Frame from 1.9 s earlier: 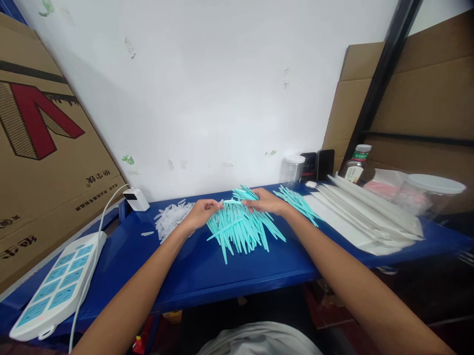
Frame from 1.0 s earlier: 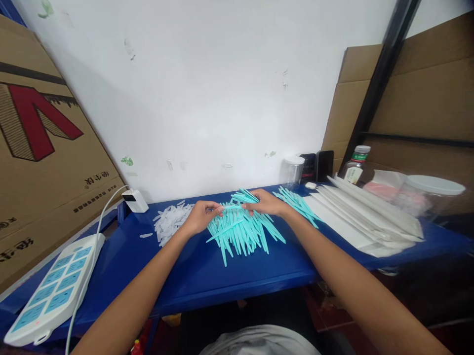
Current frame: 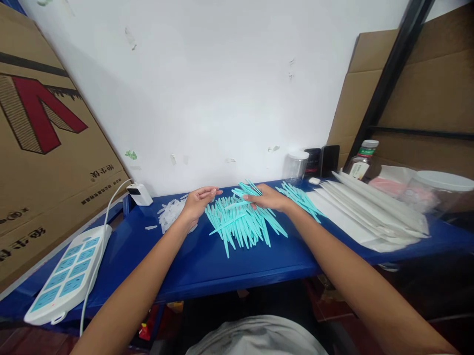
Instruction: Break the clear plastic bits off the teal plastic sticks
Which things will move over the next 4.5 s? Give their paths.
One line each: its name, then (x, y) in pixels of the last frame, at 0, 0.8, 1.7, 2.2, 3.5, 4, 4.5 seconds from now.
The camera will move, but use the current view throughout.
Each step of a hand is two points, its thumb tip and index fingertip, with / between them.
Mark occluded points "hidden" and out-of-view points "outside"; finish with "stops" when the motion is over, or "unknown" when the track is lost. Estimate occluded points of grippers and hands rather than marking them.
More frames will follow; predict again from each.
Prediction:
bunch of teal plastic sticks: (250, 190) (249, 194) (250, 192) (249, 193) (247, 189) (256, 182) (249, 189)
left hand: (219, 191)/(219, 190) (223, 196)/(224, 193) (224, 197)/(223, 195) (226, 197)/(224, 200) (214, 194)/(213, 196) (194, 225)/(192, 219) (209, 199)/(212, 192)
right hand: (243, 199)/(254, 206) (243, 205)/(250, 207) (245, 201)/(246, 206) (244, 202)/(245, 208) (241, 194)/(243, 201) (249, 183)/(258, 193) (243, 194)/(248, 198)

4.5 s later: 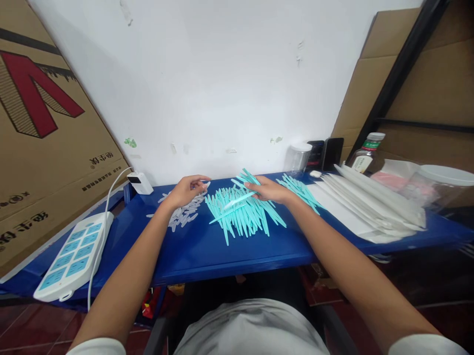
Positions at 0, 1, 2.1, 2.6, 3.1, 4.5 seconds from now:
bunch of teal plastic sticks: (250, 179) (245, 185) (245, 188) (244, 188) (244, 189) (247, 175)
left hand: (210, 188)/(212, 182) (220, 184)/(220, 178) (223, 182)/(220, 189) (225, 184)/(220, 191) (228, 188)/(223, 194) (228, 187)/(232, 201)
right hand: (243, 184)/(248, 188) (239, 196)/(242, 201) (238, 198)/(246, 203) (238, 198)/(246, 203) (237, 200)/(245, 203) (240, 179)/(243, 186)

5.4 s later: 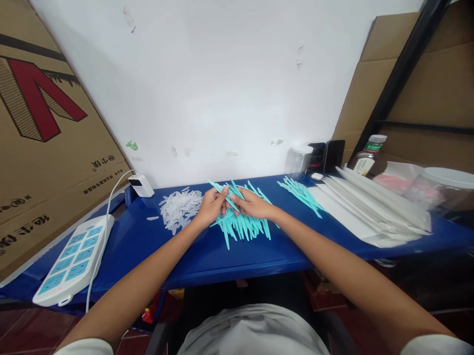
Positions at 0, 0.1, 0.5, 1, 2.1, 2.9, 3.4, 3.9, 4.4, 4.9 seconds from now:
bunch of teal plastic sticks: (235, 194) (235, 194) (235, 193) (238, 191) (236, 190) (294, 183) (265, 177) (255, 180) stops
left hand: (229, 188)/(228, 197) (230, 188)/(228, 198) (229, 187)/(227, 197) (226, 185)/(223, 194) (233, 192)/(233, 204) (218, 189)/(216, 193) unknown
right hand: (228, 197)/(233, 203) (227, 199)/(234, 202) (234, 193)/(237, 202) (240, 185)/(242, 190) (230, 200)/(239, 205) (290, 191)/(299, 193) (265, 181)/(269, 188) (252, 183)/(254, 191) stops

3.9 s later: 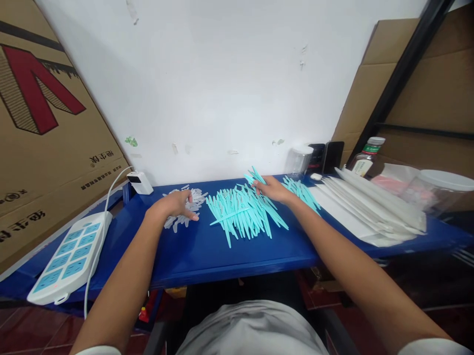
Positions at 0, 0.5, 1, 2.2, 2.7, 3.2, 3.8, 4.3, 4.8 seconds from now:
bunch of teal plastic sticks: (256, 178) (257, 178) (257, 178) (241, 188) (240, 188) (241, 190) (237, 194) (232, 199) (231, 202)
handful of clear plastic caps: hidden hidden (189, 201) (213, 203) (211, 207) (210, 207) (207, 209) stops
right hand: (254, 181)/(254, 189) (254, 180)/(255, 189) (253, 179)/(253, 187) (239, 191)/(249, 198) (239, 192)/(246, 197) (238, 193)/(236, 192) (240, 195)/(234, 195) (241, 194)/(232, 196) (242, 195)/(230, 199)

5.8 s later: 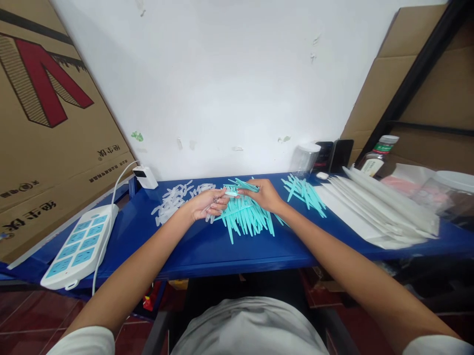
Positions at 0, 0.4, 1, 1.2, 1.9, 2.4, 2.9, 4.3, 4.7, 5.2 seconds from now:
left hand: (228, 188)/(219, 200) (228, 184)/(220, 198) (228, 184)/(232, 191) (228, 185)/(230, 189) (231, 190)/(224, 194) (238, 194)/(230, 199) (223, 183)/(224, 181) (226, 190)/(221, 189) (225, 191)/(216, 193) (224, 191)/(215, 193)
right hand: (239, 192)/(242, 195) (241, 187)/(246, 194) (247, 186)/(244, 185) (248, 187)/(247, 189) (247, 192)/(252, 197) (242, 196)/(246, 198) (246, 188)/(247, 191) (243, 195)/(250, 199) stops

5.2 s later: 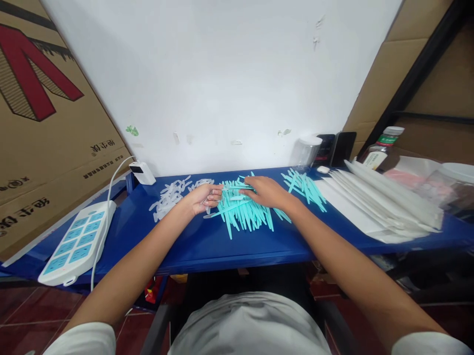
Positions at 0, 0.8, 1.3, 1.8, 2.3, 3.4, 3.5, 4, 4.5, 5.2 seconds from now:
bunch of teal plastic sticks: (240, 187) (236, 189) (236, 190) (237, 185) (244, 179) (244, 181) (244, 180) (244, 179) (242, 195) (248, 196)
left hand: (223, 186)/(213, 189) (225, 187)/(216, 189) (229, 186)/(224, 185) (225, 174)/(224, 179) (214, 176)/(210, 185) (217, 200)/(207, 198) (210, 212)/(205, 206) (210, 217)/(206, 214) (221, 191)/(218, 191) (221, 187)/(221, 189)
right hand: (240, 192)/(248, 192) (239, 194)/(242, 190) (247, 190)/(243, 191) (236, 188)/(243, 190) (243, 180)/(247, 186) (243, 182)/(251, 188) (244, 181)/(252, 188) (246, 179)/(252, 187) (240, 187)/(247, 196) (243, 189)/(251, 200)

